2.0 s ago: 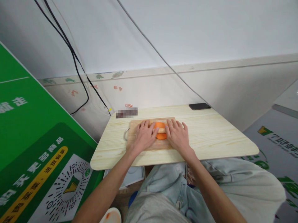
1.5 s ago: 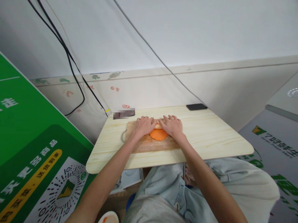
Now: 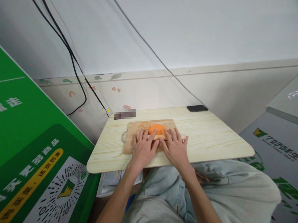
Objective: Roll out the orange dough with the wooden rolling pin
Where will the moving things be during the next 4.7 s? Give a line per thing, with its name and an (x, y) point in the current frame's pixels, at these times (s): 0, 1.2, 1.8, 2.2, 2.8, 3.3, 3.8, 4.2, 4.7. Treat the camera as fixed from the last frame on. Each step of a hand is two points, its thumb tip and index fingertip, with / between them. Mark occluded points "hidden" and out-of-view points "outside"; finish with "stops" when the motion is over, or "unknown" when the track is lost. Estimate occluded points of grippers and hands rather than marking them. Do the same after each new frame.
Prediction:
wooden rolling pin: (161, 137) (159, 134) (160, 135) (160, 137) (160, 137) (158, 133) (159, 133) (159, 133) (158, 128)
left hand: (156, 140)/(156, 130) (157, 133)/(156, 127) (156, 137)/(156, 131) (156, 142)/(157, 133) (156, 140)/(156, 131) (157, 138)/(157, 128) (157, 138)/(157, 129) (157, 137)/(157, 128) (157, 128)/(157, 122)
right hand: (162, 138)/(163, 129) (161, 129)/(161, 126) (162, 136)/(163, 128) (161, 140)/(163, 130) (161, 138)/(163, 128) (160, 130)/(161, 124) (161, 134)/(162, 125) (162, 138)/(162, 127) (162, 125)/(161, 120)

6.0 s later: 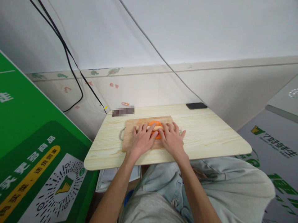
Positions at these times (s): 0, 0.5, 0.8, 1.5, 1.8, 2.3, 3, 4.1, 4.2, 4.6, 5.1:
left hand: (155, 131)/(155, 123) (155, 123)/(155, 118) (155, 129)/(155, 122) (156, 127)/(156, 120) (156, 130)/(156, 122) (156, 129)/(156, 122) (157, 131)/(155, 123) (155, 137)/(155, 125) (156, 131)/(155, 121) (156, 135)/(155, 124) (155, 139)/(153, 126)
right hand: (161, 128)/(161, 122) (161, 120)/(160, 117) (161, 128)/(161, 121) (162, 125)/(161, 120) (162, 127)/(161, 120) (162, 129)/(162, 121) (162, 131)/(163, 122) (162, 135)/(163, 125) (161, 129)/(163, 121) (162, 131)/(163, 123) (158, 124)/(160, 118)

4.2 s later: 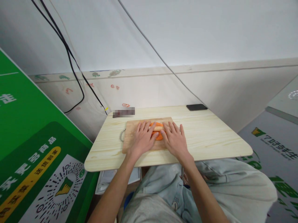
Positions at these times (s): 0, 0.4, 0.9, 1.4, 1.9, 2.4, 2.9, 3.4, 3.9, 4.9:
left hand: (156, 132)/(156, 123) (157, 136)/(156, 125) (156, 141)/(154, 128) (156, 139)/(154, 128) (157, 130)/(155, 124) (155, 129)/(154, 122) (156, 138)/(154, 127) (159, 141)/(154, 129) (158, 138)/(154, 126) (157, 140)/(154, 129)
right hand: (162, 131)/(163, 123) (163, 132)/(164, 124) (159, 126)/(160, 120) (160, 132)/(161, 122) (160, 130)/(162, 121) (160, 128)/(162, 120) (160, 136)/(162, 124) (161, 138)/(163, 126) (161, 135)/(163, 124) (161, 138)/(164, 128)

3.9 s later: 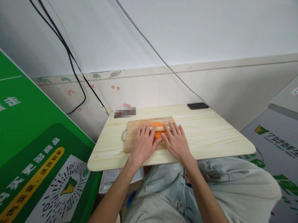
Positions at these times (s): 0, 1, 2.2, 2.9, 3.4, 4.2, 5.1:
left hand: (159, 137)/(154, 126) (158, 140)/(155, 129) (157, 130)/(155, 125) (156, 128)/(155, 126) (157, 134)/(154, 127) (156, 129)/(154, 124) (157, 127)/(154, 125)
right hand: (162, 134)/(164, 124) (162, 138)/(165, 127) (161, 128)/(162, 124) (163, 125)/(162, 124) (163, 131)/(163, 125) (161, 127)/(163, 124) (161, 126)/(162, 124)

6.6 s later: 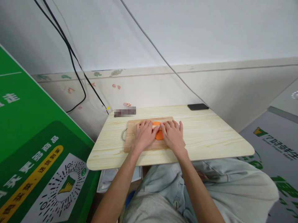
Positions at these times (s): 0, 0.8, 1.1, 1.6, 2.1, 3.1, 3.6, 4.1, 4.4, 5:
left hand: (158, 126)/(155, 124) (158, 127)/(155, 125) (157, 135)/(154, 127) (157, 129)/(155, 126) (157, 126)/(154, 122) (158, 128)/(156, 123) (159, 135)/(157, 125) (157, 134)/(156, 124) (156, 134)/(156, 125) (151, 133)/(144, 119)
right hand: (162, 125)/(163, 124) (163, 126)/(163, 125) (163, 134)/(165, 126) (163, 128)/(164, 125) (162, 125)/(164, 121) (163, 126)/(164, 122) (165, 131)/(166, 125) (163, 122)/(163, 119) (166, 128)/(167, 121) (152, 118)/(153, 116)

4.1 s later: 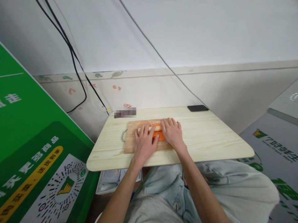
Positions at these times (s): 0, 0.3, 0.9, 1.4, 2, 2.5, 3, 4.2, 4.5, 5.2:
left hand: (156, 134)/(155, 125) (156, 135)/(155, 126) (151, 133)/(144, 120) (144, 136)/(142, 127) (142, 137)/(142, 130) (141, 135)/(140, 127) (141, 137)/(141, 127) (141, 137)/(142, 131) (140, 136)/(140, 128) (140, 136)/(140, 129)
right hand: (163, 123)/(163, 120) (166, 128)/(167, 122) (152, 119)/(153, 116) (154, 127)/(156, 122) (154, 129)/(155, 122) (152, 121)/(152, 121) (151, 123)/(152, 123) (152, 132)/(154, 124) (150, 121)/(152, 122) (152, 121)/(152, 122)

